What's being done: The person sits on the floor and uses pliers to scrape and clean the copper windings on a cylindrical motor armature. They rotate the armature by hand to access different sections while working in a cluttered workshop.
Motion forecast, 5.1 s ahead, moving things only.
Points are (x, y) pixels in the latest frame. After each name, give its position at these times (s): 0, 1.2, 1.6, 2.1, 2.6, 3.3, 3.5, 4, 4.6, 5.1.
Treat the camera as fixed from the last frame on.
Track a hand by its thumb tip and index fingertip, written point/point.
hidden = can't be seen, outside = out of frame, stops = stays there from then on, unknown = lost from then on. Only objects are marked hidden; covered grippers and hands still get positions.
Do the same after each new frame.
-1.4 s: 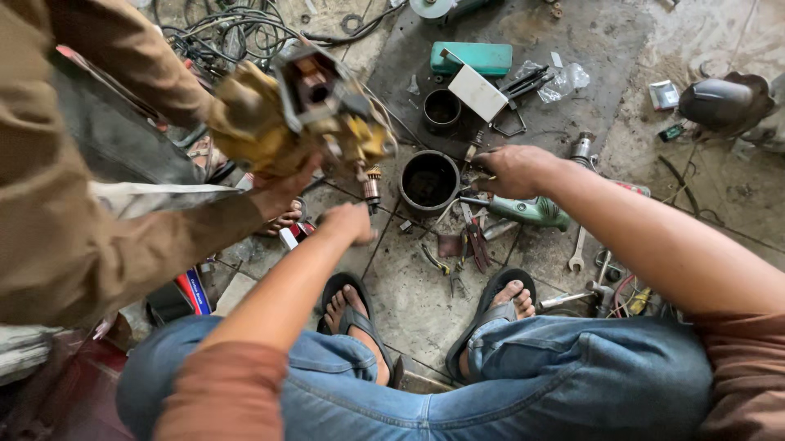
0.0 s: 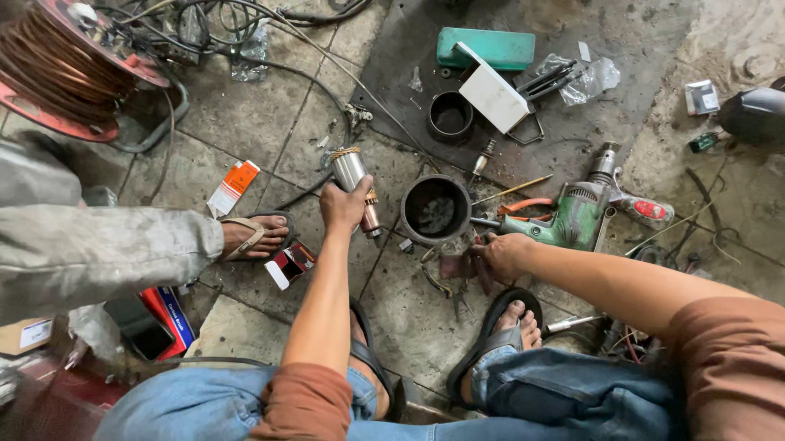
copper-wound motor armature: (357, 190) (449, 217) (450, 216) (445, 222) (450, 219) (442, 215) (441, 216) (445, 221) stops
red-handled hand tool: (483, 269) (485, 262) (487, 264) (485, 268) (475, 253) (537, 259) (546, 267) (525, 274) (498, 279) (497, 282)
left hand: (372, 173)/(351, 188) (472, 208)/(429, 214) (475, 210)/(423, 205) (460, 210)/(435, 143) (451, 205)/(465, 197) (439, 202)/(441, 194) (431, 205)/(436, 198) (425, 214)/(446, 198) (442, 222)/(466, 204) (441, 223)/(461, 209)
right hand: (489, 274)/(468, 244) (472, 271)/(456, 250) (497, 281)/(465, 252) (482, 283)/(465, 248) (464, 260)/(471, 221) (525, 279)/(533, 258) (542, 294)/(546, 261) (523, 306)/(532, 273) (499, 304)/(509, 275) (494, 308)/(508, 283)

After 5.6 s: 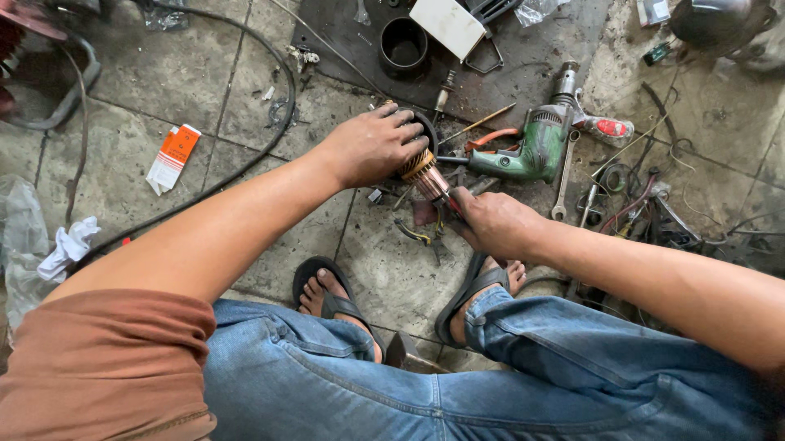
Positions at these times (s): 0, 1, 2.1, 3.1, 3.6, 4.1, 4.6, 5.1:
right hand: (458, 229)/(467, 202) (466, 236)/(480, 213) (454, 223)/(464, 201) (461, 240)/(475, 218) (456, 234)/(471, 213) (451, 226)/(466, 204) (459, 240)/(472, 217) (460, 238)/(473, 215)

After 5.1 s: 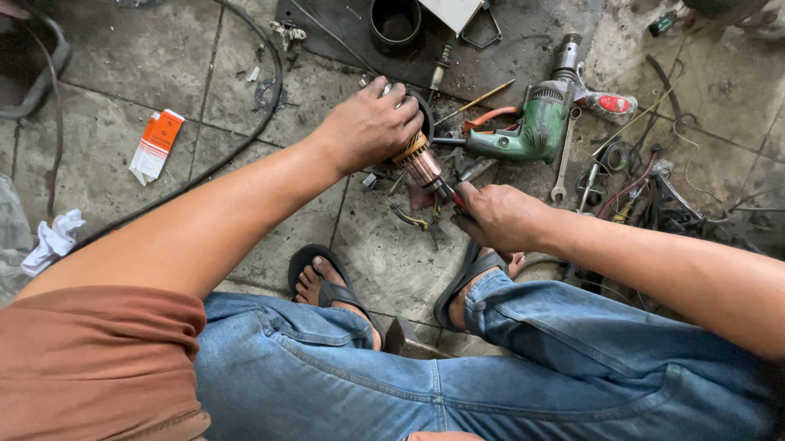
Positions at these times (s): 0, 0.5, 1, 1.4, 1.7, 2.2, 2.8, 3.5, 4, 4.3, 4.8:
copper-wound motor armature: (406, 141) (404, 141) (400, 142) (400, 142) (399, 140) (400, 141) (392, 123) stops
red-handled hand tool: (457, 201) (454, 197) (457, 202) (447, 190) (447, 190) (446, 189) (452, 182) (437, 168) (438, 171) (450, 185) (451, 182)
left hand: (401, 133)/(407, 118) (400, 133)/(404, 120) (401, 136)/(399, 129) (399, 134)/(400, 125) (399, 135)/(399, 126) (400, 132)/(407, 116) (391, 117)/(398, 96) (388, 117)/(395, 95) (391, 122)/(395, 96) (390, 121)/(387, 100) (390, 121)/(388, 100)
right hand: (457, 224)/(470, 200) (455, 221)/(468, 196) (456, 225)/(470, 203) (448, 211)/(460, 187) (449, 211)/(462, 190) (448, 210)/(460, 188) (455, 207)/(467, 182) (437, 192)/(454, 167) (438, 193)/(455, 170) (454, 209)/(468, 186) (452, 203)/(467, 181)

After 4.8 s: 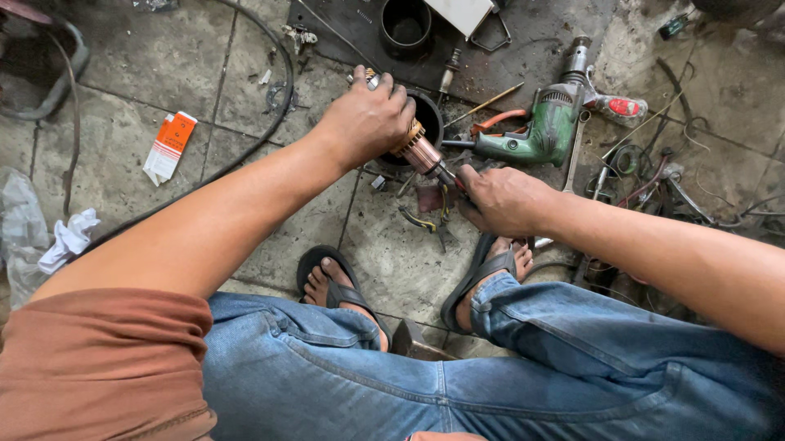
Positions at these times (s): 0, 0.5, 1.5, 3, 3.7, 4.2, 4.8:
red-handled hand tool: (459, 185) (450, 180) (455, 182) (443, 174) (458, 183) (446, 172) (448, 176)
left hand: (399, 123)/(397, 102) (395, 124)/(397, 104) (393, 126)/(399, 104) (397, 130)/(393, 116) (392, 129)/(393, 114) (394, 130)/(393, 115) (381, 121)/(389, 101)
right hand: (459, 207)/(475, 185) (451, 203)/(467, 180) (456, 205)/(472, 184) (444, 194)/(460, 173) (458, 205)/(472, 185) (447, 190)/(460, 170) (450, 201)/(467, 179)

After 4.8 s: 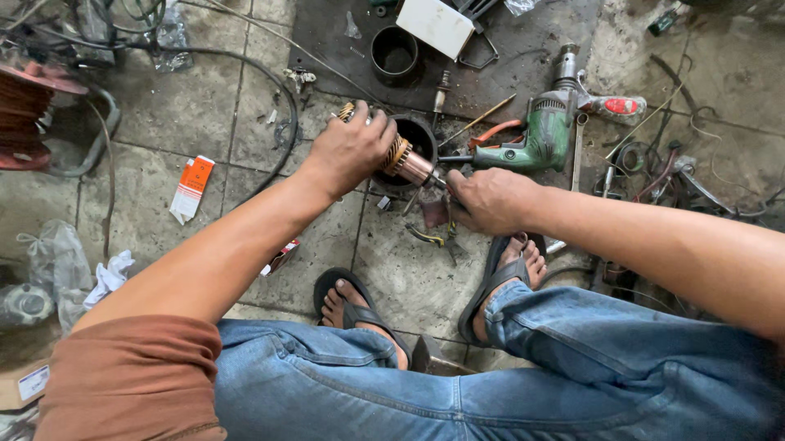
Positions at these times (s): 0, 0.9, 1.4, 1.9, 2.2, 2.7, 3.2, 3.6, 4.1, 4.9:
right hand: (451, 211)/(466, 189) (462, 210)/(474, 185) (457, 209)/(471, 185) (451, 206)/(465, 181) (462, 210)/(472, 185) (459, 207)/(470, 183) (448, 195)/(459, 176) (449, 199)/(459, 179) (458, 203)/(469, 185) (449, 200)/(459, 179)

